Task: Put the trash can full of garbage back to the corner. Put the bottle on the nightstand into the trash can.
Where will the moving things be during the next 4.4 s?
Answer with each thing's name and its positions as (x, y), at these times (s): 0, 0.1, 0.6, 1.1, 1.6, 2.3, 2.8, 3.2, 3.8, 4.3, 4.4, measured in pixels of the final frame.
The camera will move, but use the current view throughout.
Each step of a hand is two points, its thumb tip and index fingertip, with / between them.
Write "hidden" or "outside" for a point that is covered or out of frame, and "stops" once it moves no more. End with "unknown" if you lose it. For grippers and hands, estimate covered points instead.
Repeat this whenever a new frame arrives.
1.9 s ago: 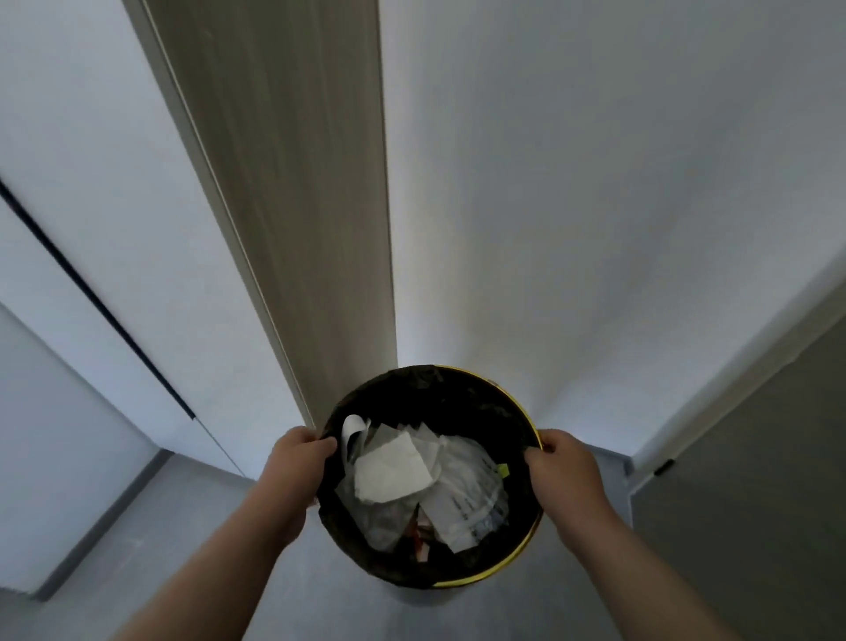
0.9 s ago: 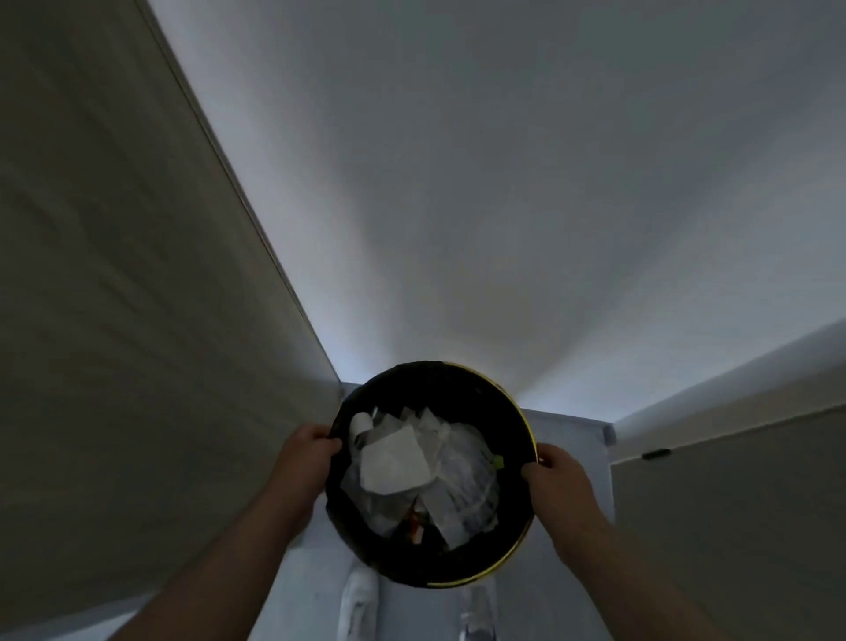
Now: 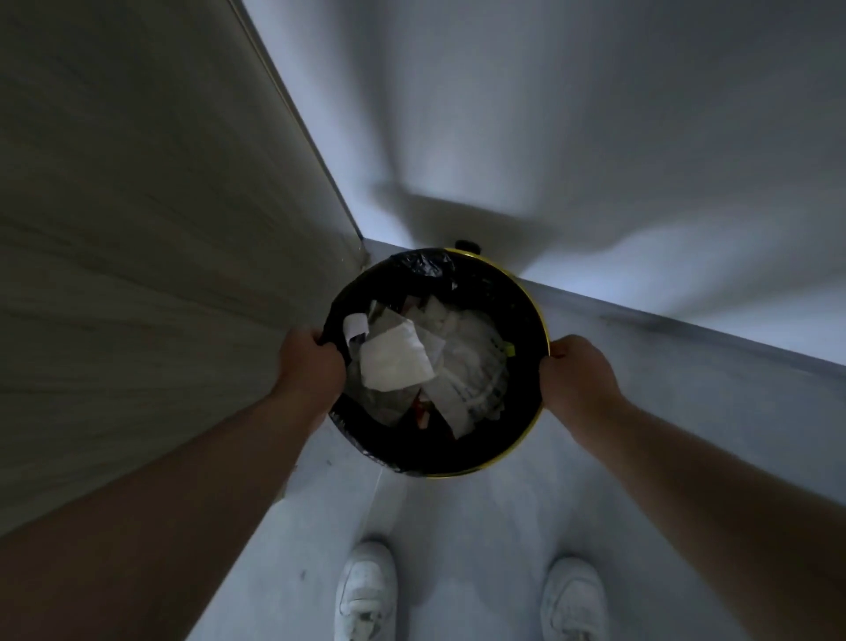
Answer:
black trash can with yellow rim: (435, 362) (430, 352) (422, 348) (424, 349) (424, 349) (424, 349) hidden hidden hidden hidden hidden
left hand: (321, 349)/(334, 347) (324, 338)/(334, 341) (325, 329)/(326, 323) (251, 262)/(264, 283) unknown
right hand: (553, 377)/(539, 378) (546, 364)/(531, 364) (526, 356)/(518, 352) (523, 283)/(544, 278) unknown

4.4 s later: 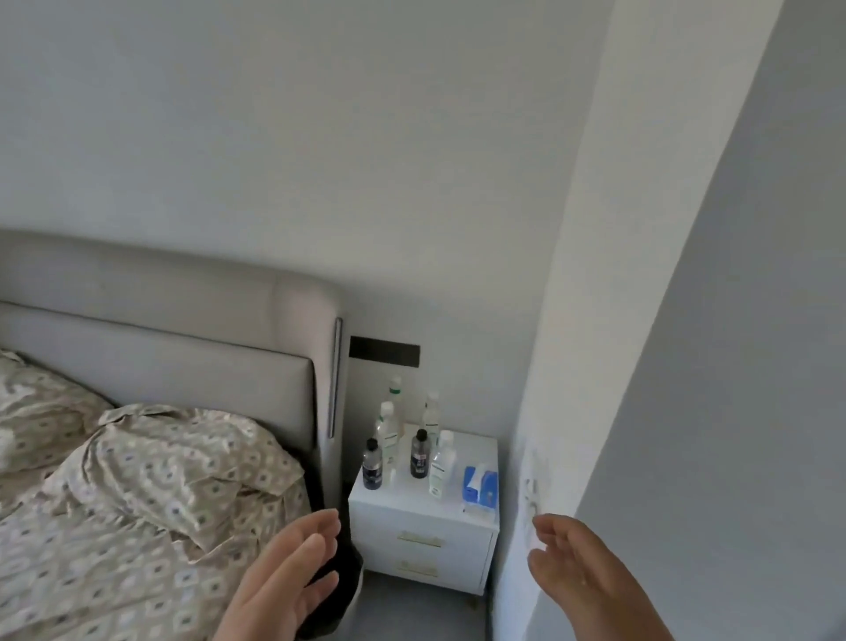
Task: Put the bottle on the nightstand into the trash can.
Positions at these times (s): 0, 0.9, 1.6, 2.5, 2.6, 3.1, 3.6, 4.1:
small black-capped bottle: (371, 465) (371, 465) (371, 465) (322, 495) (310, 525) hidden hidden hidden
tiny clear vial with white cap: hidden (392, 466) (392, 466) (355, 480) (341, 496) (329, 544) (329, 556) (318, 574)
left hand: (336, 576)/(335, 520) (304, 408)/(316, 401) (379, 431)/(361, 413) (323, 474)/(318, 455) (309, 500)/(306, 481) (314, 567)/(309, 562) (308, 575)/(308, 572) (301, 586)/(287, 579)
right hand: (522, 551)/(523, 524) (418, 397)/(419, 388) (396, 458)/(406, 451) (354, 481)/(353, 475) (339, 497)/(340, 493) (329, 541)/(331, 539) (327, 554)/(329, 552) (320, 576)/(320, 579)

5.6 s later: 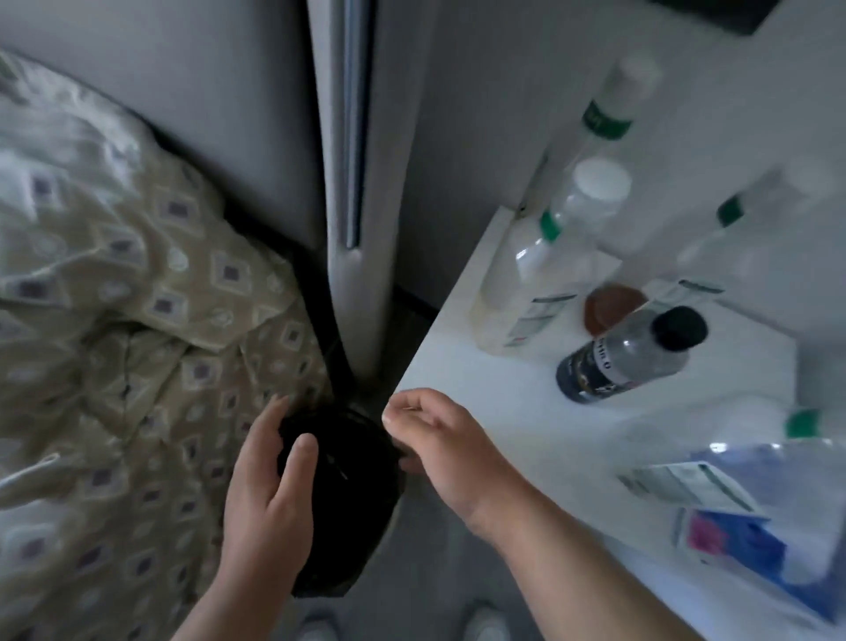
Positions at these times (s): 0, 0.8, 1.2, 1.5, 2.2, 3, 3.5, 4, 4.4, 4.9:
small black-capped bottle: (624, 357) (638, 346) (611, 365) (390, 497) (294, 482) hidden hidden hidden hidden hidden
clear white-capped bottle with green band: (727, 456) (680, 455) (690, 464) (610, 489) (324, 470) (337, 467) (327, 457) (290, 443) stops
left hand: (310, 441)/(295, 392) (739, 332)/(705, 282) (722, 352)/(725, 320) (457, 483)/(413, 413) (273, 458)/(252, 448) (287, 473)/(286, 464) (295, 477)/(296, 469) (284, 457)/(285, 465) (466, 284)/(477, 310) (655, 206)/(612, 170)
right hand: (385, 409)/(381, 402) (801, 450)/outside outside (687, 511)/(733, 369) (282, 438)/(301, 417) (318, 463)/(329, 443) (311, 458)/(329, 431) (299, 470)/(300, 463) (531, 397)/(528, 390) (816, 257)/outside

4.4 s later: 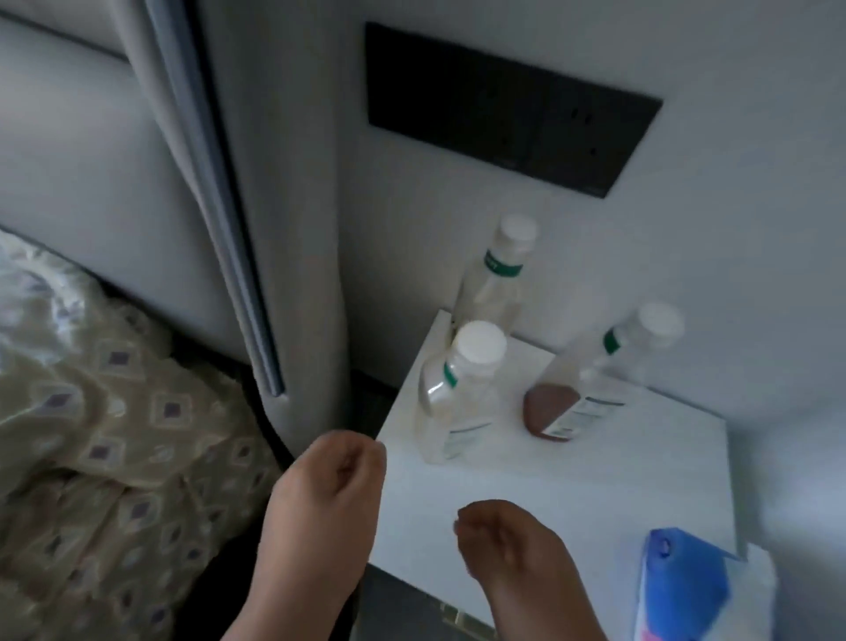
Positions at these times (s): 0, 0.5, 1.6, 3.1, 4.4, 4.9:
clear white-capped bottle with green band: (457, 394) (462, 396) (455, 388) (241, 623) (212, 623) (210, 626)
clear white-capped bottle with brown tea residue: (592, 377) (592, 377) (581, 367) (282, 587) (290, 591) (290, 591)
left hand: (374, 441)/(384, 466) (535, 357)/(496, 327) (505, 363)/(458, 325) (234, 587)/(206, 581) (199, 591)/(185, 574) (394, 510)/(358, 449)
right hand: (450, 538)/(442, 537) (676, 394)/(700, 364) (616, 343)/(651, 321) (241, 579)/(264, 555) (227, 567)/(230, 559) (411, 456)/(394, 451)

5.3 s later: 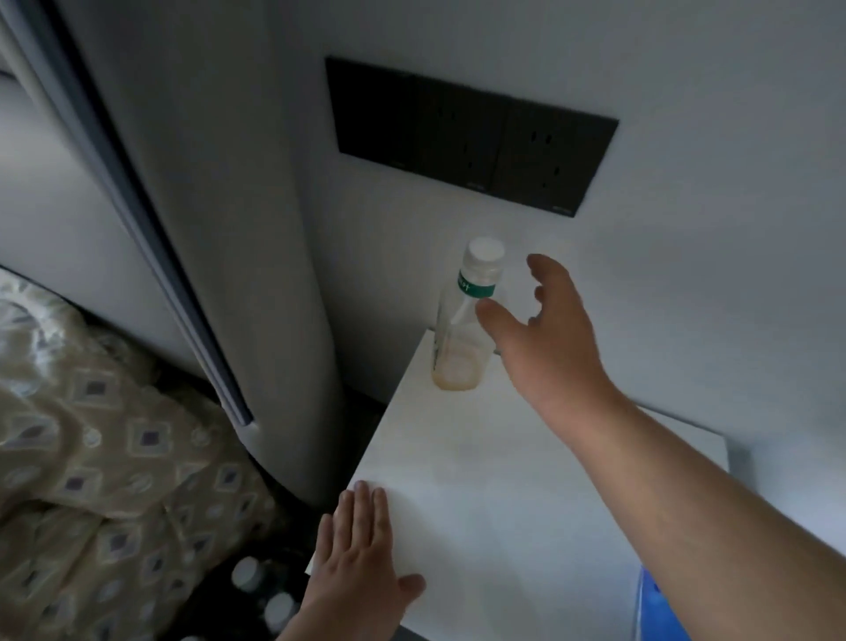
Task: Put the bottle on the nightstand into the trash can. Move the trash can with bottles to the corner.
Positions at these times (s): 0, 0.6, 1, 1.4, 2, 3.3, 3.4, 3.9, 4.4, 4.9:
white trash can with black liner: (238, 597) (238, 597) (238, 597) (238, 597) (238, 597) (238, 597) outside outside outside hidden
clear white-capped bottle with picture label: (465, 320) (463, 320) (451, 331) (378, 416) (260, 623) outside stops
left hand: (420, 557)/(363, 477) (392, 570)/(369, 505) (439, 591)/(389, 474) (358, 619)/(350, 515) outside outside outside outside outside unknown
right hand: (481, 301)/(517, 251) (452, 280)/(473, 257) (455, 288)/(472, 256) (329, 394)/(314, 361) outside/(179, 592) (336, 630)/outside (337, 625)/outside outside outside unknown

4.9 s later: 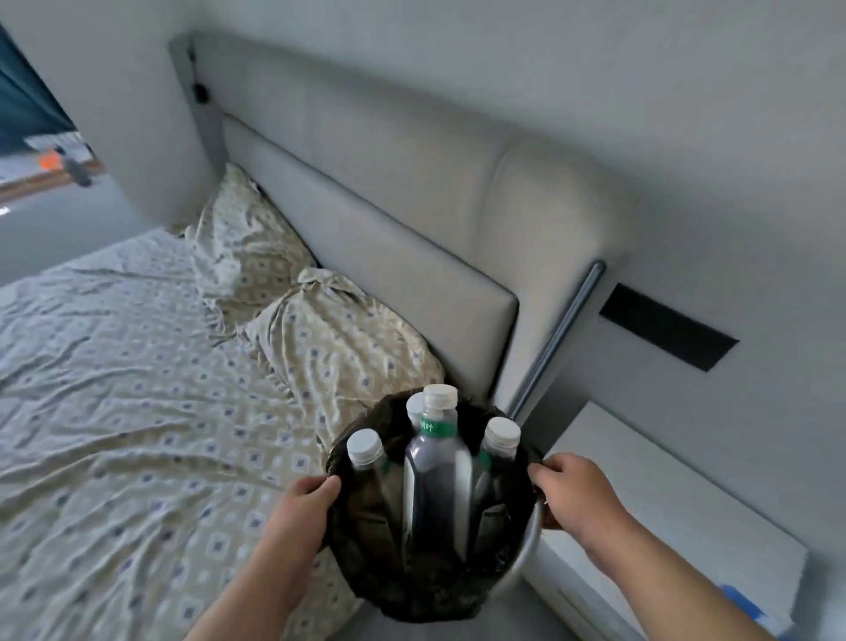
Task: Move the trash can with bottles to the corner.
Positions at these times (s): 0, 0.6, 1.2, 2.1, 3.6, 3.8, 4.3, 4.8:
white trash can with black liner: (434, 505) (476, 413) (582, 457) hidden hidden hidden hidden hidden
left hand: (340, 483)/(349, 489) (384, 381)/(376, 392) (477, 334)/(470, 345) unknown
right hand: (530, 473)/(533, 495) (617, 392)/(618, 418) (818, 639)/outside unknown

